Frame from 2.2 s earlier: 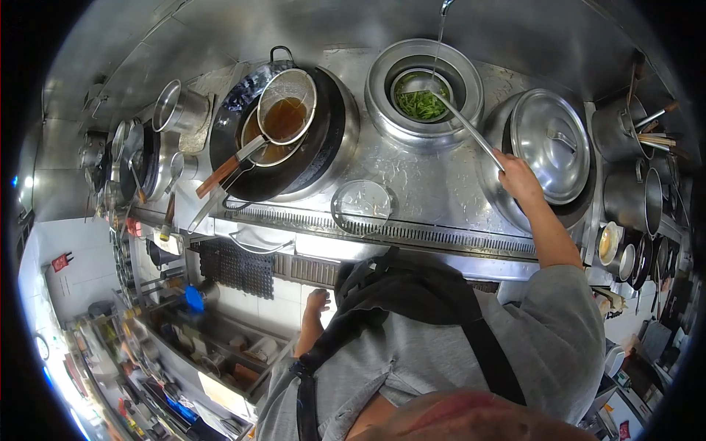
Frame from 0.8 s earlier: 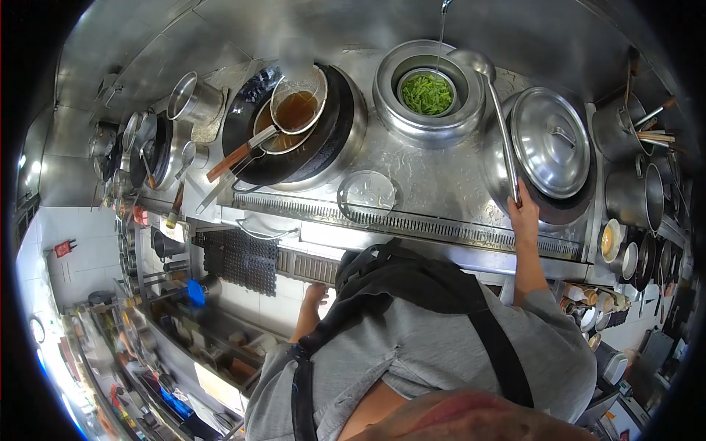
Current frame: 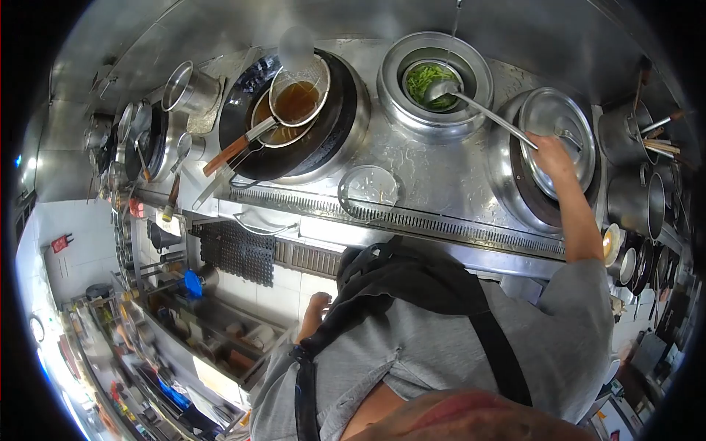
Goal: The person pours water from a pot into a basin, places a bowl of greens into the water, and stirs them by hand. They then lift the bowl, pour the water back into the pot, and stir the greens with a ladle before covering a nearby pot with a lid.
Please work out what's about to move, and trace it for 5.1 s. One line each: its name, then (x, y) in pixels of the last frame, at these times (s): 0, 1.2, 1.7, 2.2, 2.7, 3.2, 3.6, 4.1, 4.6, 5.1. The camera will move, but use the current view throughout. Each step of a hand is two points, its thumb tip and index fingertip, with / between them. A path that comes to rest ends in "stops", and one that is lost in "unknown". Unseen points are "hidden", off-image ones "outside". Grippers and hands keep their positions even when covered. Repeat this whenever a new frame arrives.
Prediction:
long steel ladle with wooden grip: (482, 110) (516, 117) (486, 104) (471, 100) (472, 102) (506, 117) (519, 124) (514, 119) (509, 117) (476, 110)
left hand: (329, 295)/(332, 295) (328, 270)/(327, 266) (327, 278)/(328, 275) (327, 278)/(328, 275) (328, 275)/(328, 271) (330, 276)/(331, 275) (330, 271)/(329, 267) (331, 274)/(331, 270) (329, 272)/(329, 268) (325, 269)/(326, 265)
right hand: (536, 147)/(527, 128) (538, 201)/(546, 182) (517, 164)/(521, 145) (506, 150)/(506, 130) (517, 150)/(513, 133) (519, 201)/(522, 191) (527, 214)/(531, 203) (523, 209)/(528, 200) (519, 207)/(523, 197) (524, 147)/(522, 137)

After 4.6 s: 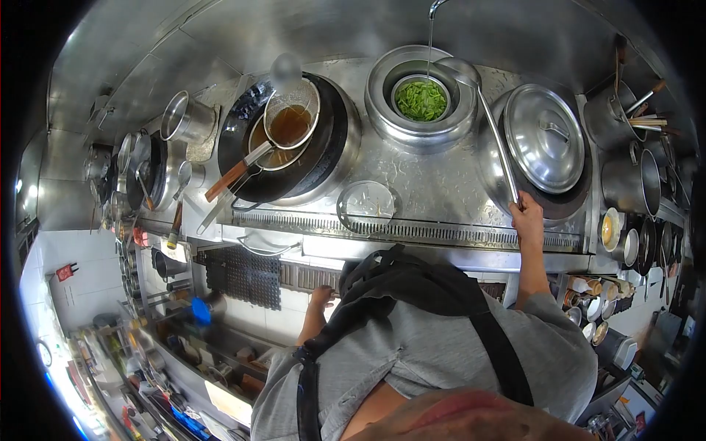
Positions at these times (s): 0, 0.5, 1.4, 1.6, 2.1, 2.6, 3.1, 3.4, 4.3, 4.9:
long steel ladle with wooden grip: (490, 117) (458, 115) (488, 117) (507, 117) (477, 37) (425, 197) (437, 135) (435, 119) (440, 131) (440, 131)
left hand: (334, 287)/(334, 284) (331, 286)/(331, 282) (332, 280)/(332, 276) (334, 287)/(334, 284) (333, 294)/(334, 290) (346, 324)/(348, 324) (326, 302)/(326, 298) (338, 329)/(338, 327) (337, 326)/(338, 325) (330, 301)/(329, 297)
right hand: (511, 203)/(515, 193) (509, 145)/(507, 135) (517, 197)/(523, 183) (507, 205)/(516, 189) (495, 106)/(501, 88) (471, 261)/(471, 241) (469, 191)/(468, 170) (467, 165)/(462, 143) (442, 177)/(438, 163) (391, 260)/(385, 249)

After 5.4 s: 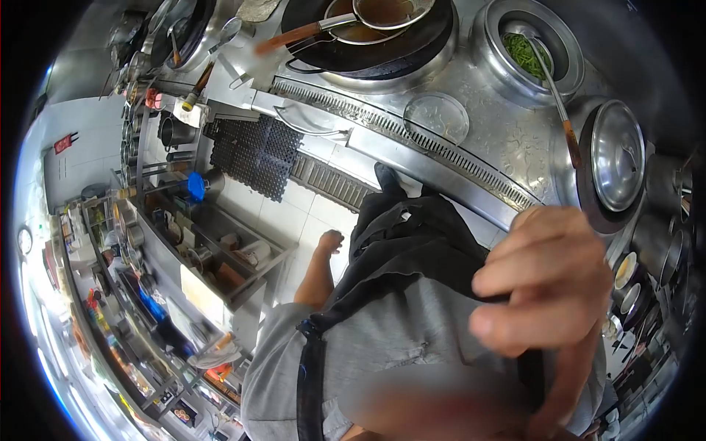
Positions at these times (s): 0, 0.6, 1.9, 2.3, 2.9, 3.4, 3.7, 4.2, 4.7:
domed steel lid: (618, 155) (617, 153) (537, 37) (536, 36) (524, 26) (524, 26) hidden hidden hidden
left hand: (343, 234)/(342, 234) (349, 204)/(351, 206) (361, 230)/(363, 230) (360, 216)/(362, 216) (361, 211)/(358, 212) (335, 261)/(338, 260) (305, 275)/(309, 273) (325, 288)/(333, 288) (282, 320)/(289, 318)
right hand: (513, 344)/(499, 320) (641, 162)/(647, 159) (550, 19)/(550, 15) (555, 17)/(547, 10) (451, 52)/(442, 39) (369, 179)/(366, 172) (282, 183)/(278, 176) (245, 259)/(245, 258) (208, 286)/(213, 281)

